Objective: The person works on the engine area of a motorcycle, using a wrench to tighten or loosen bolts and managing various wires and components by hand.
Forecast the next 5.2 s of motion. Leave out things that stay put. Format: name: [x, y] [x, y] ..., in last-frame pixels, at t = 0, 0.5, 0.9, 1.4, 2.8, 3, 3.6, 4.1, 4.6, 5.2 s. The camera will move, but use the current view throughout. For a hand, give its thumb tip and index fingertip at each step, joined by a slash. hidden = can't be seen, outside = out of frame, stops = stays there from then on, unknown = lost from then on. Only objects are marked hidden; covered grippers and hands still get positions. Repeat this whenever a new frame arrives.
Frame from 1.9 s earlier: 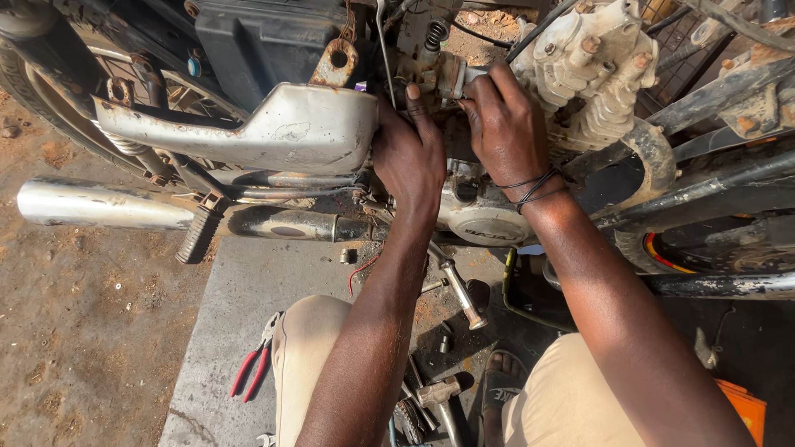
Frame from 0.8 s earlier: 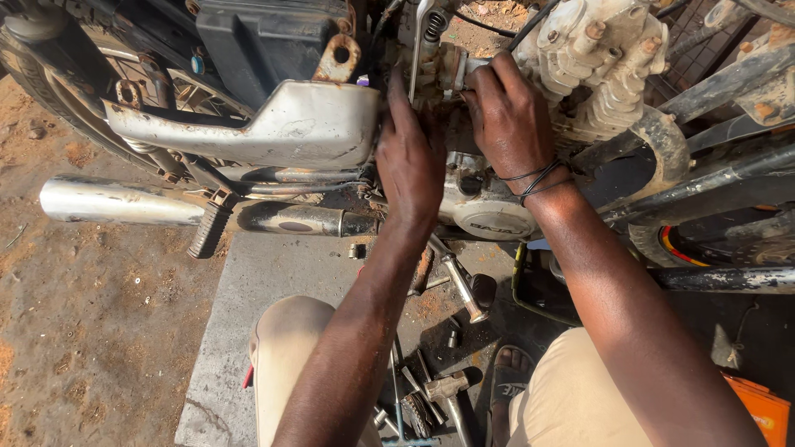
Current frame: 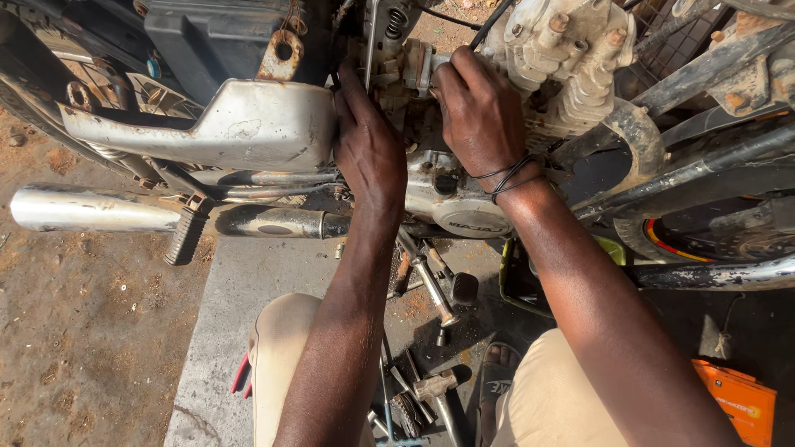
silver combination wrench: [370, 52] [379, 69] [377, 84] [383, 102] [423, 122] [423, 151] [427, 161] [433, 174] [437, 178] [427, 165]
left hand: [370, 104]/[338, 66] [367, 114]/[345, 77] [360, 111]/[344, 77] [366, 122]/[342, 82] [405, 158]/[400, 158] [403, 182]/[402, 176] [410, 190]/[409, 185] [419, 203]/[415, 193] [423, 204]/[417, 198] [419, 196]/[412, 188]

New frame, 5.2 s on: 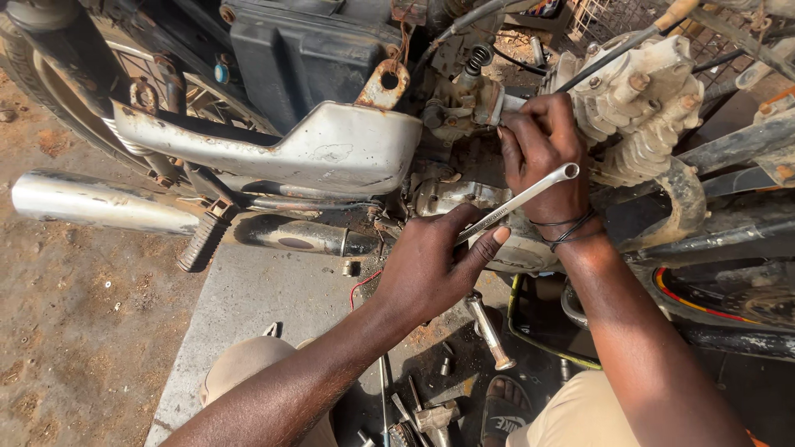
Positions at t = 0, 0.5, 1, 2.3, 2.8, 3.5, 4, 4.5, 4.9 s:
silver combination wrench: [509, 206] [507, 207] [496, 178] [479, 165] [474, 190] [481, 181] [470, 182] [440, 235] hidden
small metal bolt: hidden hidden hidden hidden hidden hidden [510, 158] [505, 372] hidden
left hand: [504, 236]/[485, 226] [505, 236]/[485, 226] [485, 202]/[475, 199] [468, 193]/[457, 202] [475, 207]/[465, 212] [470, 207]/[459, 209] [454, 212]/[446, 209] [455, 237]/[453, 221] [447, 245]/[446, 231]

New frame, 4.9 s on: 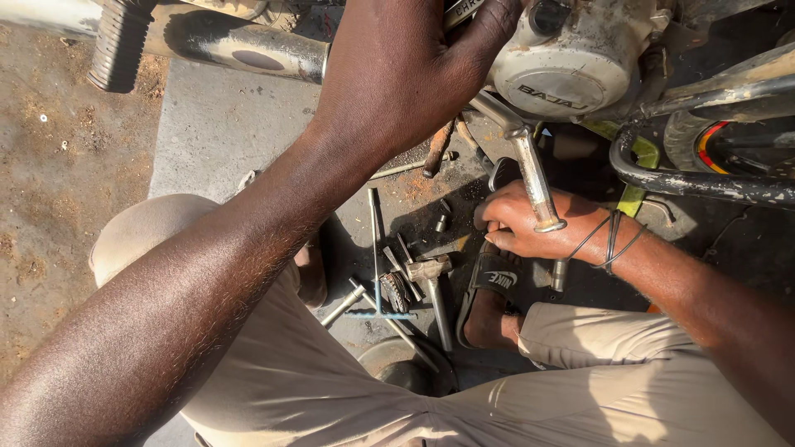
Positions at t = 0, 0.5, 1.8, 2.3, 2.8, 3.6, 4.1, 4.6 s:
left hand: [503, 5]/outside [539, 12]/[531, 5] outside outside outside outside outside outside
right hand: [498, 244]/[488, 226] [609, 250]/[582, 198] unknown

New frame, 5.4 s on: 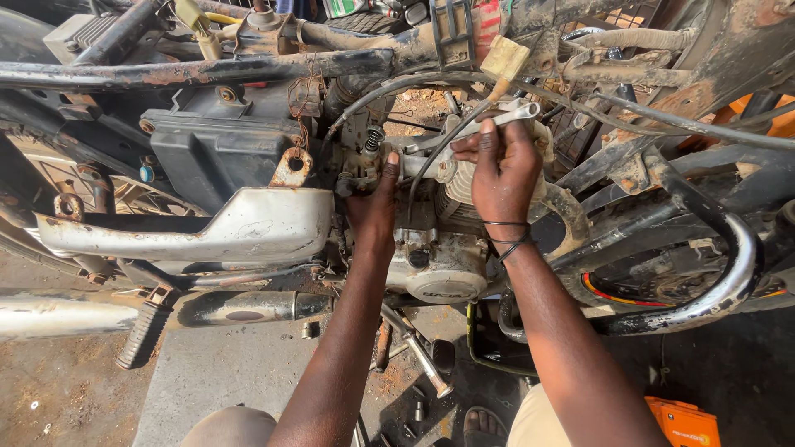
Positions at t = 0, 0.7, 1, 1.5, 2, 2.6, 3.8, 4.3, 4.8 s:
silver combination wrench: [478, 128] [507, 157] [469, 189] [361, 214] [345, 206] [343, 199] [346, 198] [445, 231] [464, 201]
left hand: [395, 162]/[357, 159] [396, 159]/[351, 159] [397, 164]/[356, 163] [389, 206]/[383, 221] [380, 180]/[345, 184] [384, 174]/[330, 187] [357, 195]/[369, 209] [447, 245]/[440, 251] [384, 206]/[384, 215]
right hand: [485, 121]/[477, 130] [524, 147]/[505, 149] [484, 162]/[472, 169] [432, 174]/[423, 166] [416, 141]/[409, 136] [423, 141]/[412, 142] [472, 206]/[447, 185] [480, 238]/[446, 207] [501, 204]/[496, 191]

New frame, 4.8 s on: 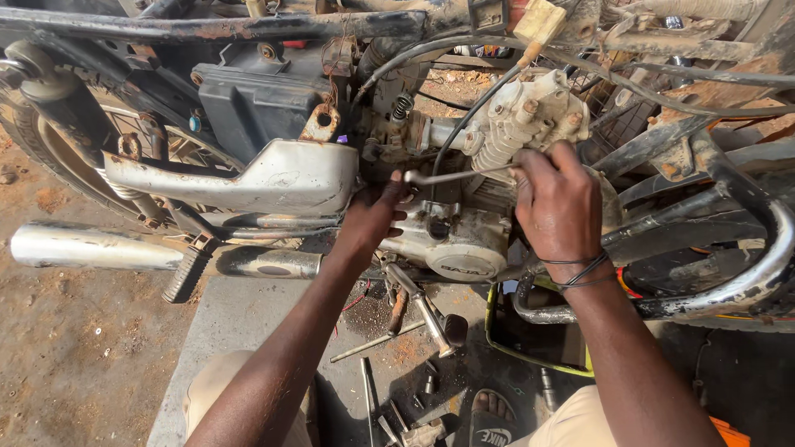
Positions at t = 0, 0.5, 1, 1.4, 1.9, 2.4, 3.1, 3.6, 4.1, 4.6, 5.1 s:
silver combination wrench: [484, 171] [569, 139] [564, 150] [541, 173] [528, 172] [488, 140] [485, 113] [482, 80] [497, 80] [504, 77] [546, 89]
black control cable: [475, 108] [475, 108] [475, 108] [475, 108] [475, 108] [475, 108] [475, 108] [456, 105] [416, 63] outside [435, 2]
left hand: [404, 171]/[405, 183] [421, 146]/[402, 145] [423, 147]/[414, 144] [426, 149]/[420, 145] [426, 151]/[420, 147] [413, 157]/[417, 158] [432, 164]/[423, 151] [417, 171]/[405, 173] [384, 137]/[394, 153] [378, 55]/[399, 68] [382, 66]/[399, 82]
right hand: [523, 177]/[518, 163] [509, 163]/[513, 173] [506, 162]/[505, 173] [491, 166]/[492, 166] [481, 157]/[482, 152] [466, 128]/[457, 131] [461, 106]/[453, 110] [445, 84]/[446, 90] [470, 79]/[468, 86] [479, 74]/[461, 95] [514, 81]/[493, 89]

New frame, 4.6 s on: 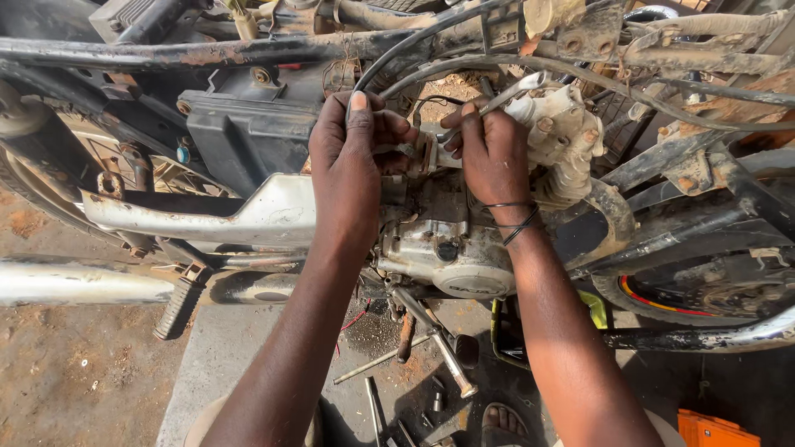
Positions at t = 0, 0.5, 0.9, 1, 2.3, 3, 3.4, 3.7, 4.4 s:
silver combination wrench: [492, 106] [537, 121] [549, 126] [549, 124] [543, 89] [507, 76] [505, 77] [498, 79] [474, 122]
black control cable: [416, 37] [423, 46] [432, 46] [432, 45] [425, 35] stops
left hand: [358, 97]/[381, 109] [363, 110]/[383, 124] [371, 110]/[387, 121] [372, 111]/[387, 121] [357, 114]/[367, 90] [363, 112]/[371, 94] [364, 113]/[372, 94] [366, 112]/[373, 93] [359, 115]/[366, 96]
right hand: [465, 104]/[448, 124] [504, 114]/[481, 120] [528, 133]/[503, 132] [526, 132]/[503, 130] [519, 73]/[511, 106] [492, 69]/[483, 99] [495, 66]/[485, 99] [484, 69]/[477, 107] [455, 110]/[460, 141]

